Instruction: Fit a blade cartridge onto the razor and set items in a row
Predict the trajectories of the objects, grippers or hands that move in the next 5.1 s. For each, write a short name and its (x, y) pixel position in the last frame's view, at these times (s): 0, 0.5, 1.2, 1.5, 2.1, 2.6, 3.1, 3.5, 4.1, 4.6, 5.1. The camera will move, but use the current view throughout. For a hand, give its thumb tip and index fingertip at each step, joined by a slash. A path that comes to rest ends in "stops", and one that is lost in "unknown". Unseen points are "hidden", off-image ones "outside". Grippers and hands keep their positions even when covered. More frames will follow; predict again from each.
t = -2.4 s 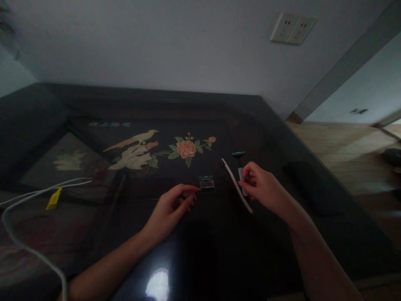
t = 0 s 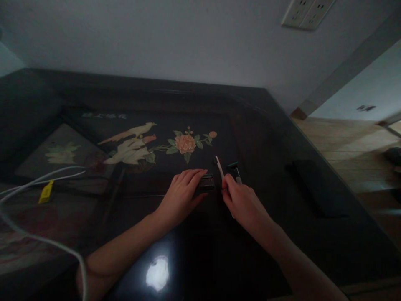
clear plastic cartridge case: (207, 182) (203, 193) (200, 192) (201, 193) (202, 194) (202, 194) (203, 196) (202, 197) (203, 194) stops
white toothbrush with dark bristles: (223, 178) (223, 186) (219, 170) stops
small razor blade cartridge: hidden hidden hidden hidden hidden hidden hidden (203, 194) (206, 206) (205, 204) (202, 194)
left hand: (204, 193)/(208, 173) (198, 199)/(200, 183) (194, 194)/(199, 187) (195, 194)/(199, 187) (195, 194)/(199, 187) (195, 194)/(200, 188) (201, 199)/(202, 181) (202, 202)/(204, 185) (205, 206)/(215, 213) (203, 204)/(217, 210) (200, 199)/(203, 184)
right hand: (226, 191)/(221, 190) (220, 186)/(218, 185) (209, 188)/(205, 187) (209, 188)/(204, 185) (208, 189)/(205, 190) (207, 188)/(204, 190) (207, 186)/(207, 190) (207, 189)/(208, 196) (208, 199)/(208, 202) (209, 202)/(211, 202) (207, 190)/(205, 192)

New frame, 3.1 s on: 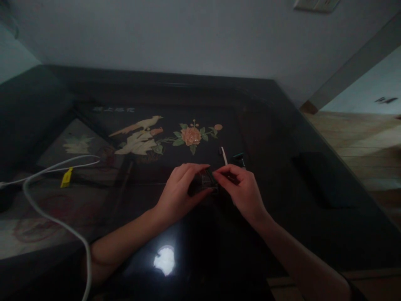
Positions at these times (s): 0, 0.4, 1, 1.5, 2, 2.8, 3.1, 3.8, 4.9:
small razor blade cartridge: hidden (209, 181) (212, 190) (211, 189) (208, 183) hidden hidden hidden hidden
left hand: (207, 187)/(208, 169) (208, 189)/(210, 173) (211, 190)/(220, 197) (210, 187)/(223, 195) (206, 187)/(208, 173) (207, 194)/(210, 175) (207, 194)/(210, 176) (204, 190)/(209, 173) (204, 190)/(208, 173)
right hand: (213, 174)/(213, 178) (213, 176)/(214, 183) (214, 184)/(214, 187) (215, 187)/(217, 187) (212, 179)/(211, 181) (210, 182)/(209, 183) (210, 180)/(210, 179) (212, 193)/(207, 181) (218, 184)/(217, 171)

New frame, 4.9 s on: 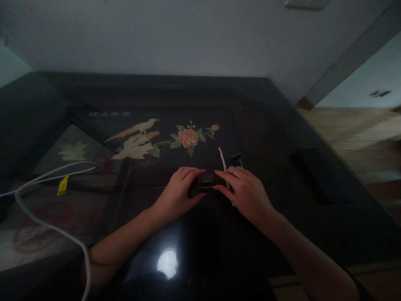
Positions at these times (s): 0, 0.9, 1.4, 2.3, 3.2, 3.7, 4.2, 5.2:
clear plastic cartridge case: (206, 181) (208, 184) (249, 159) (259, 171) (255, 167) (257, 165) (260, 170) (260, 170)
left hand: (202, 192)/(206, 174) (204, 191)/(206, 174) (206, 189)/(212, 179) (232, 204)/(240, 190) (171, 182)/(178, 181) (174, 182)/(180, 181) (175, 190)/(174, 194) (190, 243)/(173, 257)
right hand: (216, 185)/(215, 172) (210, 192)/(206, 171) (246, 170)/(244, 150) (258, 178)/(252, 163) (250, 169)/(251, 163) (253, 165)/(255, 161) (216, 205)/(235, 222) (204, 237)/(220, 247)

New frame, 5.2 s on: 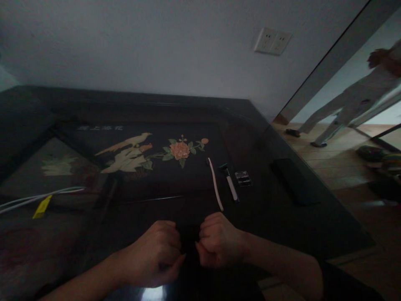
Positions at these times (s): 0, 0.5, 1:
left hand: (183, 253)/(166, 269) (186, 244)/(172, 255) (187, 245)/(171, 255)
right hand: (196, 246)/(211, 255) (191, 254)/(208, 252) (188, 256)/(205, 244)

